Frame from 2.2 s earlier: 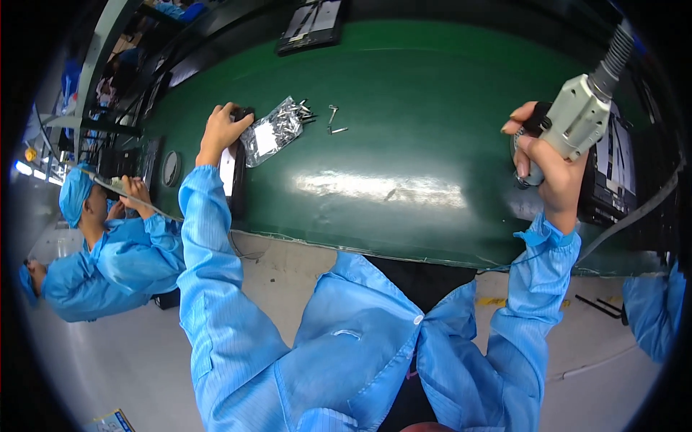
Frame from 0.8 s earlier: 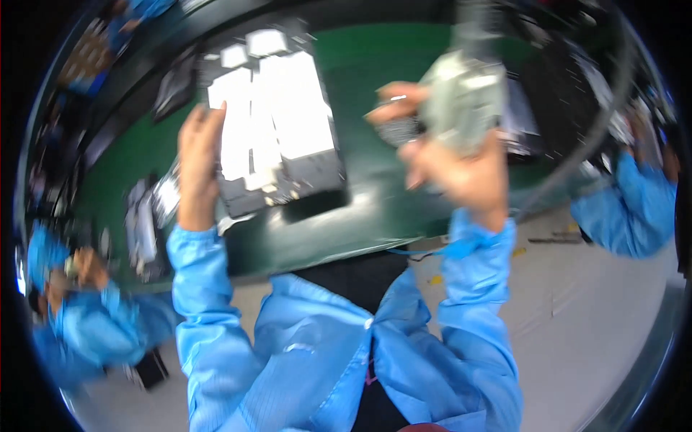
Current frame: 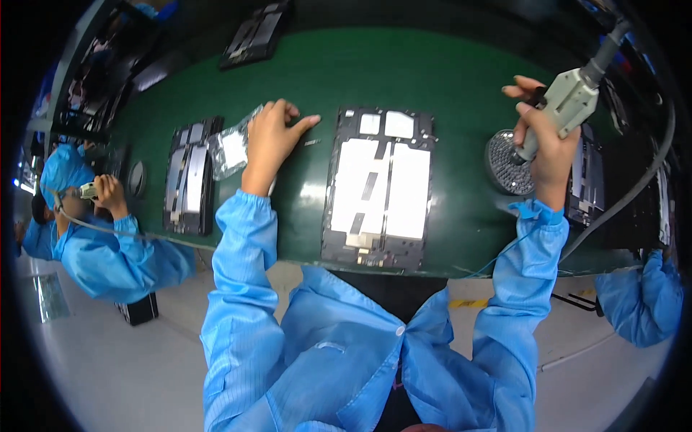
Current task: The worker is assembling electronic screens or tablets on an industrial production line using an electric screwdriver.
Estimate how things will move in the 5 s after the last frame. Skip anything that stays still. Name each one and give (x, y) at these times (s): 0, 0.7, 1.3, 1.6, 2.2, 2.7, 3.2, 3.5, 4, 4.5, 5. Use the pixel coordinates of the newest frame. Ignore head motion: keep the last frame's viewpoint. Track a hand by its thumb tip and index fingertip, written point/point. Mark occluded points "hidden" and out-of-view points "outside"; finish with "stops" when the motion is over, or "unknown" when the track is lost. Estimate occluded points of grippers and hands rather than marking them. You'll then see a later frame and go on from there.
grey electric screwdriver: (564, 106) (551, 112) (558, 115) (575, 122) (566, 118) (563, 120) (562, 120) (560, 121) (574, 100) (410, 84) (365, 109)
black tablet assembly with silver panels: (379, 188) (379, 188) (379, 188) (379, 188) (379, 188) (379, 188) (408, 205) stops
small metal strip part: hidden hidden (301, 72) (337, 76) (363, 94) (366, 99) (384, 116) (374, 102) (360, 118) (354, 128) (349, 134)
left hand: (314, 118)/(293, 115) (295, 87)/(302, 80) (288, 89)/(288, 78) (322, 83)/(322, 75) (342, 96)/(345, 88) (345, 100)/(346, 92) (361, 116)/(360, 108) (353, 107)/(355, 98) (352, 119)/(358, 112) (358, 124)/(363, 118) (357, 123)/(360, 117)
right hand: (526, 105)/(521, 80) (516, 117)/(515, 97) (525, 119)/(524, 99) (540, 121)/(534, 99) (530, 120)/(525, 96) (527, 119)/(521, 98) (525, 119)/(520, 97) (523, 120)/(519, 98) (531, 95)/(515, 74) (389, 58)/(369, 40) (352, 66)/(335, 51)

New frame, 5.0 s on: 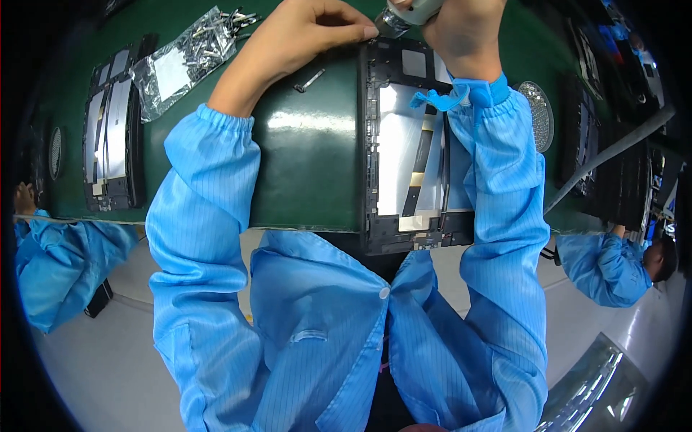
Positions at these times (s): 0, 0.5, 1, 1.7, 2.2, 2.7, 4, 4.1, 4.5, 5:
grey electric screwdriver: (416, 9) (400, 18) (472, 4) (496, 3) (508, 0) (430, 3) (402, 22) (387, 30) (392, 28) outside
left hand: (359, 32)/(358, 27) (370, 27)/(370, 30) (395, 33)/(394, 10) (394, 37)/(395, 24) (392, 38)/(393, 19) (361, 27)/(358, 20) (371, 27)/(366, 23) (370, 28)/(362, 25) (373, 29)/(362, 28) (397, 127)/(332, 106)

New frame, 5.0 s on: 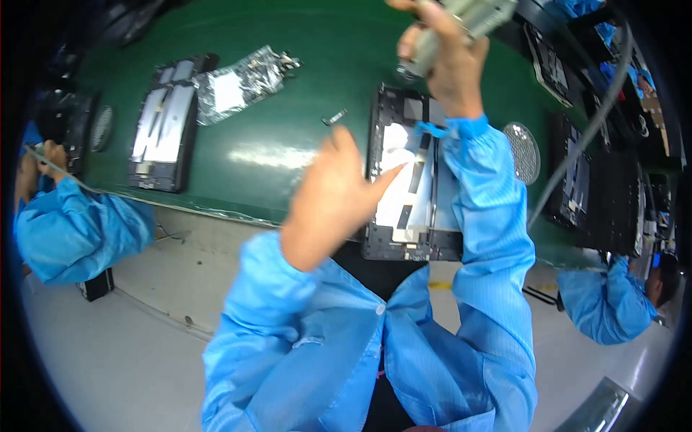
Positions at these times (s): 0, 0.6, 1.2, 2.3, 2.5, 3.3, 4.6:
grey electric screwdriver: (470, 16) (592, 127) (591, 140) (570, 119) (584, 117) (586, 117) (601, 134)
black tablet assembly with silver panels: (416, 175) (441, 176) outside outside stops
tablet assembly with pale rim: (549, 63) (549, 63) (549, 63) (548, 44) (510, 28) (417, 169) (417, 169)
small metal strip part: (336, 117) (336, 117) (336, 117) (336, 117) (336, 117) (336, 117) (383, 78)
left hand: (397, 156)/(350, 137) (429, 172)/(382, 156) outside (527, 17)/(519, 12) (476, 3)/outside (326, 138)/(316, 117) (375, 77)/(367, 74)
right hand: (427, 5)/outside (560, 110)/(562, 88) (569, 133)/(575, 110) (562, 124)/(577, 111) (571, 120)/(578, 116) (558, 106)/(556, 90) (565, 120)/(567, 104)

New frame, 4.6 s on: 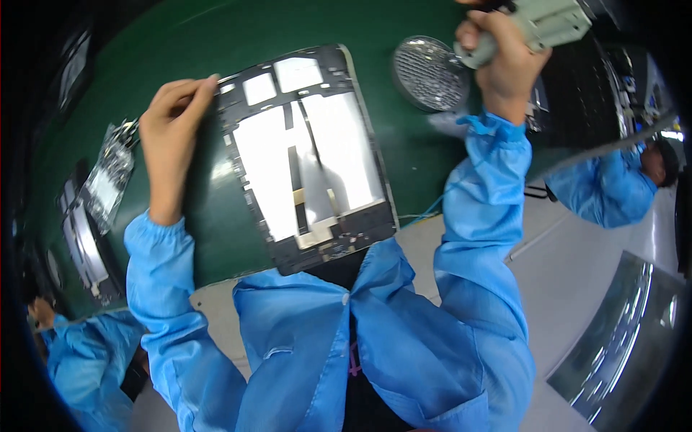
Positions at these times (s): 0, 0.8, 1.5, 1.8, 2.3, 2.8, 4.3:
grey electric screwdriver: (546, 22) (511, 38) (520, 13) (259, 18) outside outside outside
tablet assembly with pale rim: (306, 160) (306, 160) (306, 160) (306, 160) (306, 160) (306, 160) (339, 149)
small metal strip part: (225, 79) (228, 75) (231, 77) (244, 70) hidden hidden hidden
left hand: (215, 84)/(210, 83) (209, 88)/(211, 79) (212, 83)/(215, 78) (224, 73)/(229, 69) (221, 75)/(226, 73) (222, 77)/(228, 73) (338, 161)/(264, 156)
right hand: (486, 16)/outside (448, 27)/(440, 22) (448, 10)/outside outside (206, 1)/outside outside outside

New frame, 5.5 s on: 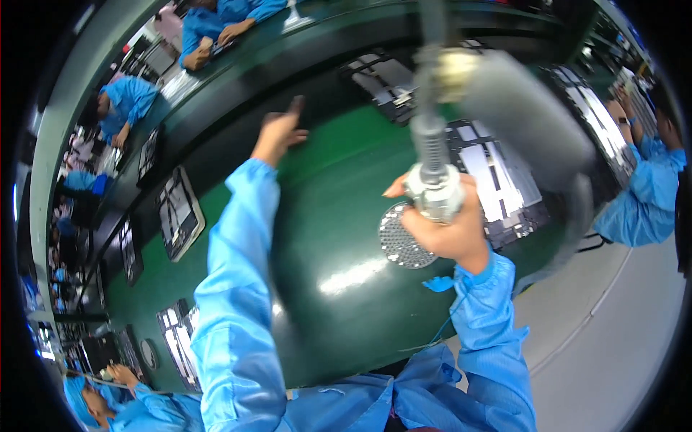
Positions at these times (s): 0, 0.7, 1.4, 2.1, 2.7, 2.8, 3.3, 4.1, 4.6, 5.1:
grey electric screwdriver: (435, 192) (399, 185) (428, 156) (426, 163) (447, 161) (452, 169) (445, 171) (438, 180) (439, 185) (220, 276)
black tablet assembly with silver panels: (386, 84) (388, 65) (308, 328) (319, 311) stops
small metal strip part: hidden hidden hidden (226, 304) (235, 251) (241, 247) (234, 259) (236, 251) (251, 259) (257, 261)
left hand: (293, 106)/(289, 118) (356, 60)/(341, 62) (291, 319)/(268, 305) (222, 298)/(215, 293) (228, 262)/(227, 249) (236, 260)/(234, 247) (233, 263)/(234, 255) (233, 263)/(232, 252) (240, 268)/(245, 259) (248, 268)/(251, 262)
right hand: (411, 207)/(400, 186) (402, 199)/(406, 181) (398, 181)/(388, 172) (397, 191)/(385, 175) (411, 191)/(396, 179) (413, 194)/(398, 183) (411, 202)/(395, 189) (405, 208)/(388, 193) (403, 208)/(382, 190) (205, 282)/(203, 278)

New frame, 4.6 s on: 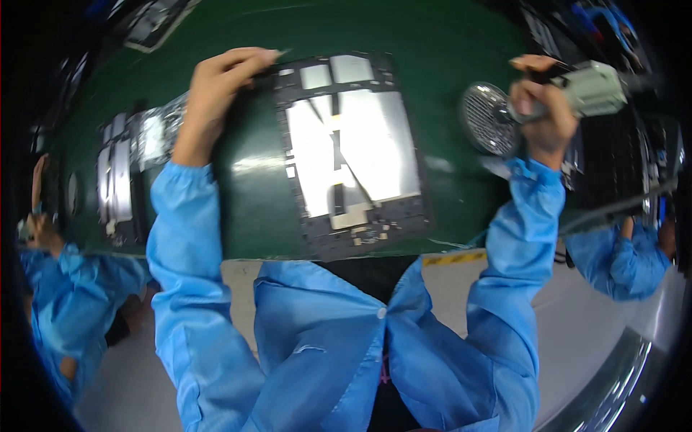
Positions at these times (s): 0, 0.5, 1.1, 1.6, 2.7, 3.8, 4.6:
grey electric screwdriver: (586, 91) outside outside outside outside outside outside
left hand: (263, 57)/(269, 55) (273, 61)/(277, 60) (280, 61)/(284, 60) (276, 61)/(282, 62) (277, 61)/(284, 60) (276, 61)/(283, 59) (275, 55)/(281, 56)
right hand: (536, 85)/(526, 57) outside outside outside outside (248, 2)/outside (248, 2)/outside

